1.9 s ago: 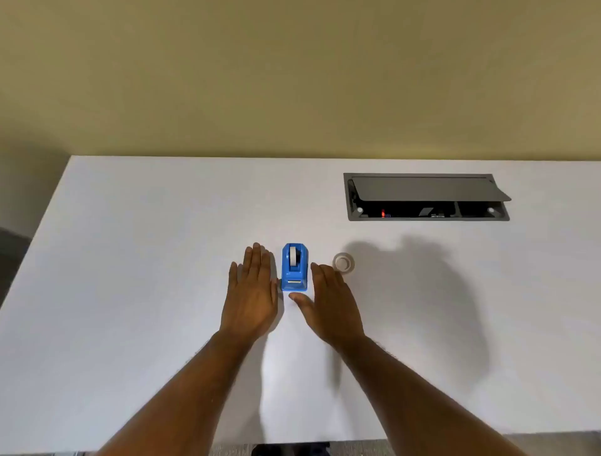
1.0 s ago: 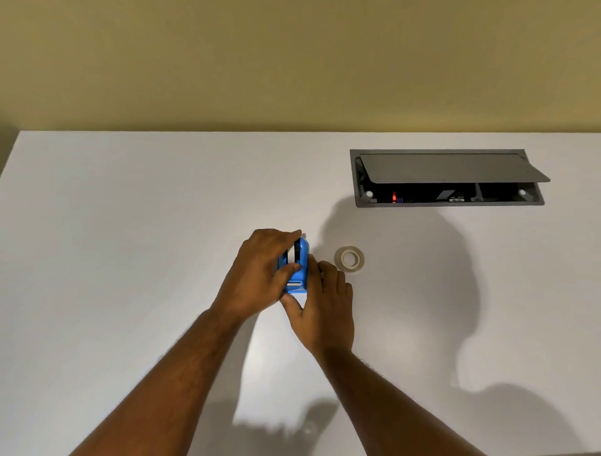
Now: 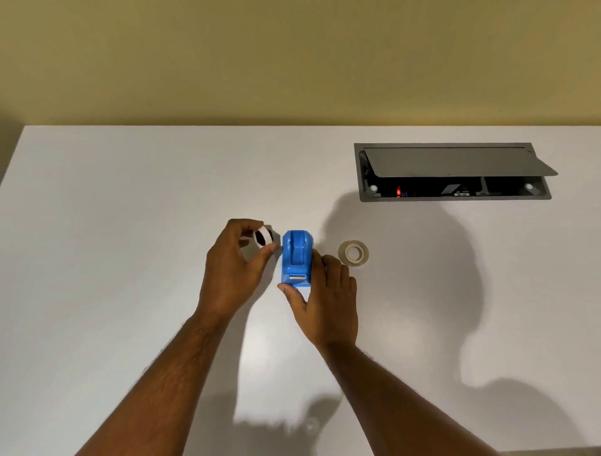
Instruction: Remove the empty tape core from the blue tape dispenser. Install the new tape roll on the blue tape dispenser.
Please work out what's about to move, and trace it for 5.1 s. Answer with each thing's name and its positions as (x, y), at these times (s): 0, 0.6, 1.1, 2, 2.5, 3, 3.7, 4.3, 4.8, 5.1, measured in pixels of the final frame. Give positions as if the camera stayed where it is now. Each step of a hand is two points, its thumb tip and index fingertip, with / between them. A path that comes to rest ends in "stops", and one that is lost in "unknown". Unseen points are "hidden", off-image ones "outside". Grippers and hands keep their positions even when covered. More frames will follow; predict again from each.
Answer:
empty white tape core: (263, 237) (241, 261) (242, 263) (230, 272) (237, 259) stops
black plastic spindle: (260, 238) (239, 261) (241, 262) (259, 256) (270, 253) (323, 274) (297, 292) (274, 278) (291, 267) (295, 272)
new beige tape roll: (354, 253) (354, 253) (354, 253) (354, 253) (354, 253) (354, 253) (354, 253) (352, 254) (325, 271) (302, 273)
left hand: (276, 245)/(263, 226) (253, 267)/(244, 250) (254, 269)/(246, 247) (257, 271)/(217, 229) (253, 262)/(220, 226) (260, 281)/(247, 253) (295, 300)/(302, 275) (275, 287)/(275, 267) (286, 274)/(289, 251) (291, 278)/(295, 260)
right hand: (283, 282)/(315, 255) (283, 284)/(313, 258) (285, 282)/(323, 249) (246, 258)/(243, 262) (276, 253)/(276, 244) (325, 277)/(329, 263) (311, 287)/(301, 285) (350, 272)/(351, 249) (321, 288)/(320, 248) (298, 289)/(298, 246)

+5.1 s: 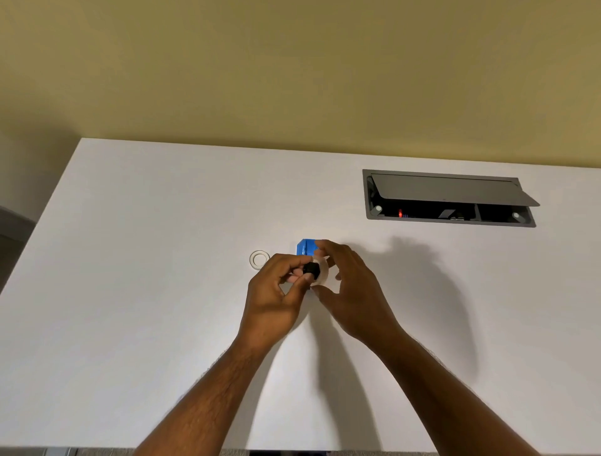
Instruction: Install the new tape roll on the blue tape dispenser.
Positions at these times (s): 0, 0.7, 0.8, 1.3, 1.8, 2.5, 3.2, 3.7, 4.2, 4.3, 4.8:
black plastic spindle: (311, 270) (310, 271) (309, 272) (318, 259) (316, 257) (313, 254) hidden hidden (314, 253) stops
new beige tape roll: (317, 270) (315, 273) (314, 276) (312, 258) (310, 248) (309, 253) stops
left hand: (307, 275)/(312, 259) (305, 276)/(307, 261) (308, 277)/(308, 264) (302, 260)/(306, 250) (290, 250)/(299, 240) (293, 251)/(306, 237) (296, 256)/(306, 236) (304, 257)/(307, 239) (302, 258)/(307, 239) stops
right hand: (312, 285)/(316, 247) (307, 290)/(314, 258) (305, 293)/(313, 261) (306, 271)/(310, 243) (306, 254)/(309, 236) (324, 248)/(319, 243) (312, 258)/(315, 258) (313, 271)/(315, 262) (312, 281)/(316, 275) (313, 281)/(316, 277) (313, 289)/(315, 285)

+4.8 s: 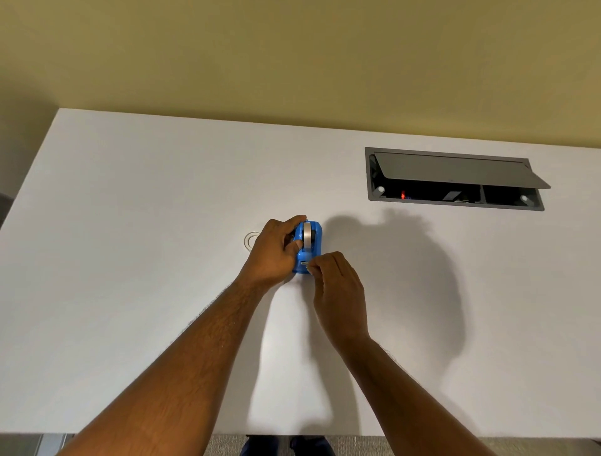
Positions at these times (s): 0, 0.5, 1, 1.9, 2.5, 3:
right hand: (312, 274)/(314, 269) (313, 277)/(311, 276) (309, 276)/(308, 277) (304, 272)/(318, 273) (308, 265)/(321, 254) (311, 265)/(315, 250)

